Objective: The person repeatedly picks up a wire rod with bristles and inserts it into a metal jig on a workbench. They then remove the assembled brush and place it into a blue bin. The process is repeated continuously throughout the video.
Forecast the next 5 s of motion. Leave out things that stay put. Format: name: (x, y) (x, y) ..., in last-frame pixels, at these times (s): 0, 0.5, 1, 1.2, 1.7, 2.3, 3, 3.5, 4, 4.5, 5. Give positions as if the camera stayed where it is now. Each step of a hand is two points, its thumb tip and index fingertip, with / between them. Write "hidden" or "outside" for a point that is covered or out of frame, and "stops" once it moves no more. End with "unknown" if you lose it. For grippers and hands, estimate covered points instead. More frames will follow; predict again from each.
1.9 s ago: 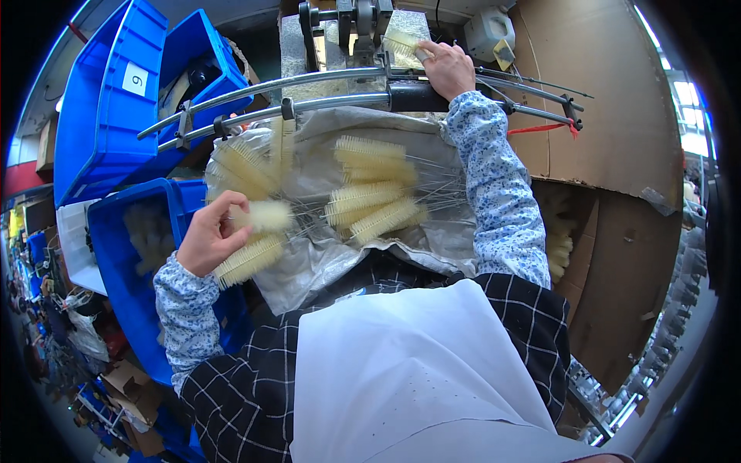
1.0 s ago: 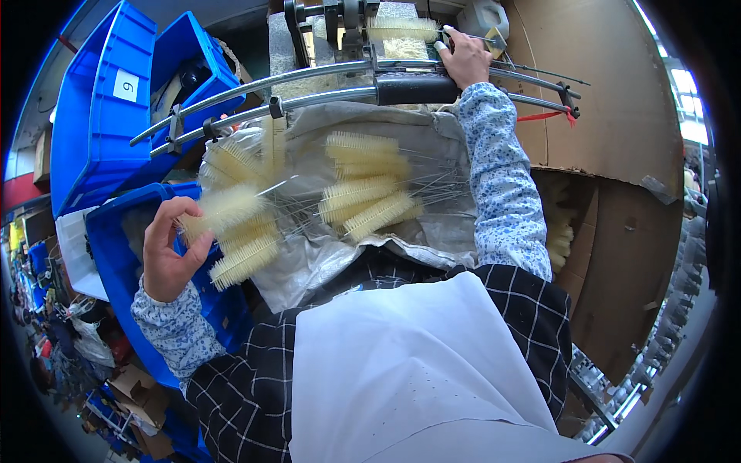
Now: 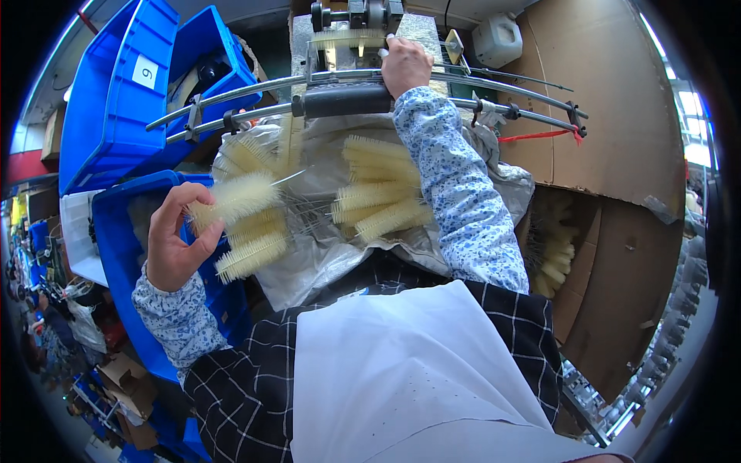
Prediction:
cream bottle brush: (348, 39) (431, 44) (433, 81) (424, 104) hidden hidden hidden hidden hidden hidden hidden
cream bottle brush: (236, 200) (220, 182) (264, 188) (260, 203) (442, 187) (517, 208) stops
small snips on a red ribbon: hidden hidden hidden hidden hidden (549, 156) (577, 232) (547, 199) (559, 196) (537, 204) (543, 201)
sliding jig carriage with black grip: (346, 101) (439, 101) stops
left hand: (215, 229)/(206, 199) (186, 215)/(177, 196) (213, 203)/(209, 187) (228, 220)/(226, 203) (428, 199)/(429, 170) (497, 222)/(498, 195) (506, 216)/(503, 194) (502, 225)/(501, 204) (501, 232)/(503, 212) (496, 237)/(504, 221) (495, 244)/(507, 228)
right hand: (392, 52)/(393, 47) (480, 50)/(478, 42) (506, 104)/(493, 97) (503, 126)/(487, 114) (500, 167)/(486, 162) (599, 200)/(598, 192) (579, 245)/(583, 231) (537, 207)/(561, 204) (547, 204)/(565, 204) (531, 218)/(549, 208) (534, 208)/(549, 200)

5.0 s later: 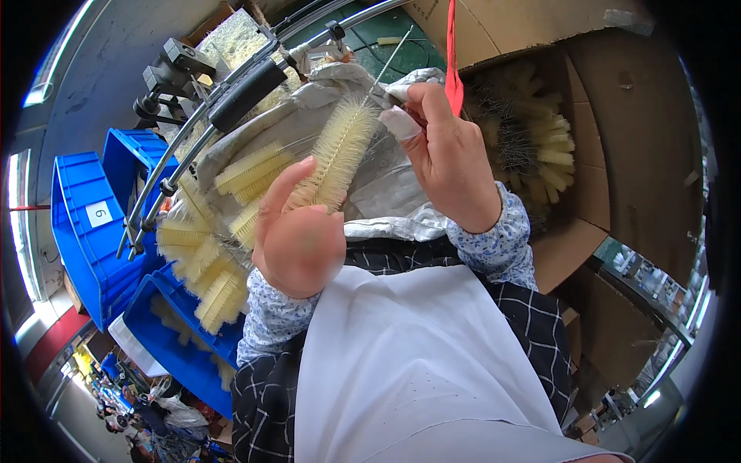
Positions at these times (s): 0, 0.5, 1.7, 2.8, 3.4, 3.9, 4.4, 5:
cream bottle brush: (337, 159) (340, 166) (346, 165) (251, 185) (213, 292) (224, 290) (197, 314) (204, 287)
small snips on a red ribbon: (401, 106) (400, 100) (397, 115) (510, 42) hidden hidden hidden hidden
left hand: (339, 216)/(312, 202) (344, 215)/(322, 202) (353, 214)/(351, 205) (220, 217)/(213, 199) (195, 297)/(176, 296) (220, 306)/(207, 300) (187, 323)/(172, 311) (203, 299)/(173, 288)
right hand: (395, 124)/(408, 98) (407, 120)/(420, 98) (411, 138)/(419, 113) (500, 33)/(505, 30) (260, 177)/(253, 147) (279, 181)/(272, 161) (214, 195)/(199, 173) (216, 281)/(220, 273)

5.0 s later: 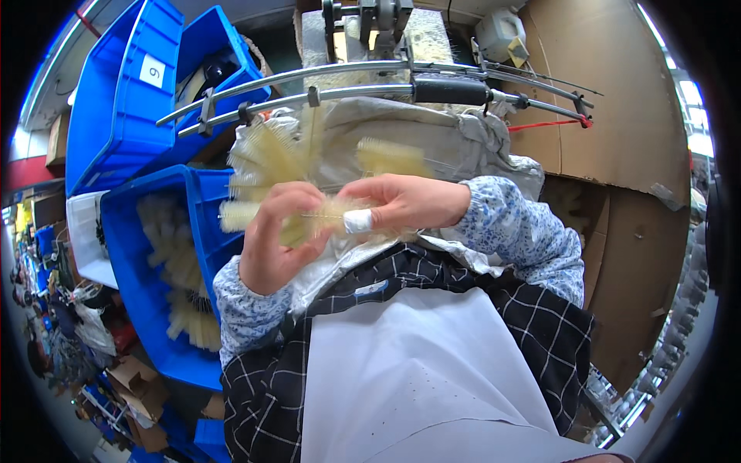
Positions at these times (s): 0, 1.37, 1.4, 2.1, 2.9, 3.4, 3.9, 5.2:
cream bottle brush: (330, 216) (426, 33) (430, 34) (421, 35) (379, 32) (444, 35) hidden hidden
cream bottle brush: hidden (230, 230) (233, 227) (233, 221) (214, 202) (255, 173) (365, 149) (437, 37)
sliding jig carriage with black grip: (449, 91) (449, 91) (449, 91) (431, 93) (381, 93) (456, 92) stops
left hand: (321, 229)/(303, 195) (194, 242)/(178, 220) (198, 238)/(181, 217) (195, 236)/(177, 214) (166, 222)/(148, 197) (192, 187)/(181, 160) (352, 151)/(342, 121) (231, 229)/(221, 205)
right hand: (354, 220)/(339, 214) (435, 40)/(422, 29) (435, 39)/(422, 28) (458, 53)/(461, 39) (426, 50)/(423, 42) (493, 45)/(489, 39) (407, 157)/(394, 132) (461, 49)/(466, 28)

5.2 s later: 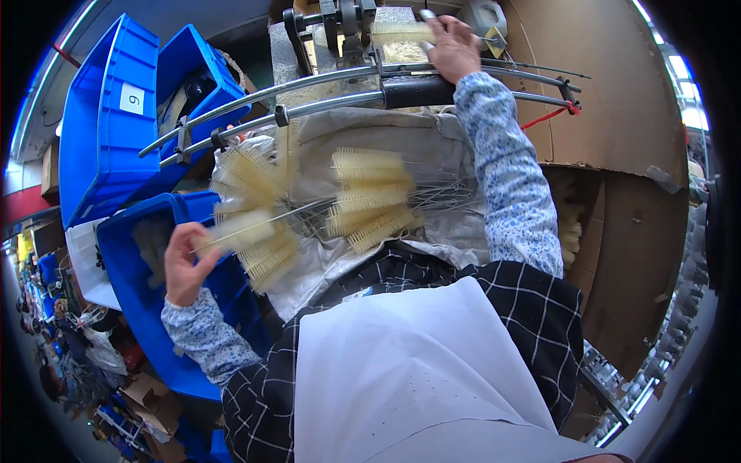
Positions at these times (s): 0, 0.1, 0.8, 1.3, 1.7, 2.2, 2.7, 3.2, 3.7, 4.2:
cream bottle brush: (401, 34) (401, 33) (330, 40) (374, 35) (410, 33) hidden hidden hidden hidden hidden
cream bottle brush: (237, 233) (201, 245) (184, 254) (189, 241) (240, 205) (320, 170) (394, 38) stops
cream bottle brush: hidden hidden hidden hidden hidden hidden (257, 228) (260, 226) (240, 211) hidden
sliding jig carriage with black grip: (419, 91) (419, 90) (337, 102) (387, 95) (428, 89) (415, 92) stops
left hand: (216, 256)/(203, 235) (183, 262)/(167, 244) (151, 284)/(138, 254) (152, 269)/(141, 241) (191, 232)/(181, 200) (311, 183)/(295, 148) (249, 253)/(232, 232) (247, 247)/(238, 225) (216, 225)/(208, 204) (362, 133)/(358, 95)
right hand: (427, 43)/(429, 20) (439, 46)/(447, 24) (375, 52)/(375, 41) (421, 48)/(419, 37) (467, 36)/(460, 29) (357, 170)/(345, 143) (417, 48)/(413, 35) (418, 47)/(408, 35) (415, 35)/(401, 26) (408, 35)/(397, 29)

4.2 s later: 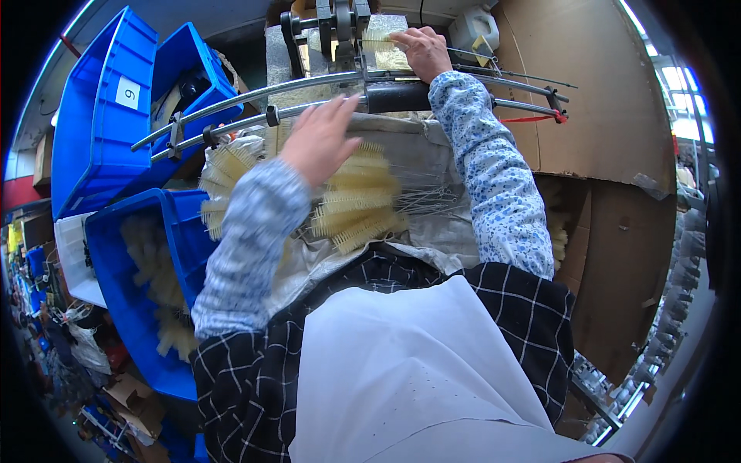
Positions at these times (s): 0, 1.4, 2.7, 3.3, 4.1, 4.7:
cream bottle brush: (384, 41) (398, 41) (318, 46) (324, 45) (401, 43) hidden
cream bottle brush: hidden hidden (241, 225) (236, 217) (166, 213) (300, 178)
sliding jig carriage with black grip: (401, 97) (417, 97) (320, 107) (328, 104) (413, 95) (412, 99)
left hand: (350, 136)/(348, 99) (386, 109)/(382, 81) (220, 224)/(199, 204) (216, 217)/(209, 201) (120, 235)/(111, 229) (270, 193)/(263, 172)
right hand: (399, 42)/(389, 37) (429, 49)/(420, 27) (362, 54)/(361, 49) (368, 57)/(368, 50) (461, 52)/(453, 47) (432, 151)/(404, 124)

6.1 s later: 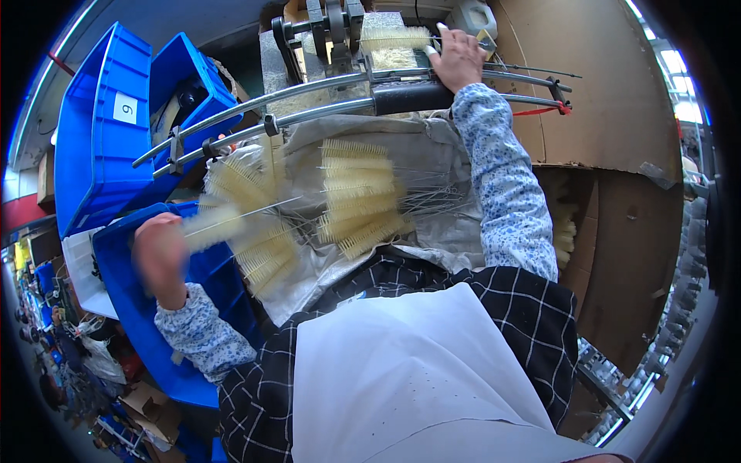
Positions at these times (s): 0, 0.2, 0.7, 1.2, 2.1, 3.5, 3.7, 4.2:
cream bottle brush: (395, 39) (390, 38) (339, 45) (326, 46) hidden hidden hidden hidden
cream bottle brush: (206, 229) (185, 238) (173, 252) (199, 226) (304, 148) (382, 39) (387, 39) (323, 47)
cream bottle brush: hidden hidden hidden hidden hidden (207, 227) (174, 239) (170, 245)
sliding jig carriage with black grip: (413, 98) (410, 98) (350, 105) (335, 108) (400, 95) (400, 95) (402, 98) (332, 108)
left hand: (179, 241)/(167, 221) (153, 256)/(138, 233) (135, 271)/(120, 253) (146, 252)/(131, 230) (282, 146)/(272, 131) (179, 247)/(163, 231) (142, 272)/(130, 249) (136, 281)/(122, 256)
right hand: (428, 48)/(434, 28) (428, 51)/(432, 35) (380, 54)/(381, 46) (371, 57)/(371, 47) (436, 111)/(422, 92) (411, 43)/(409, 23) (427, 52)/(431, 34) (369, 55)/(368, 47)

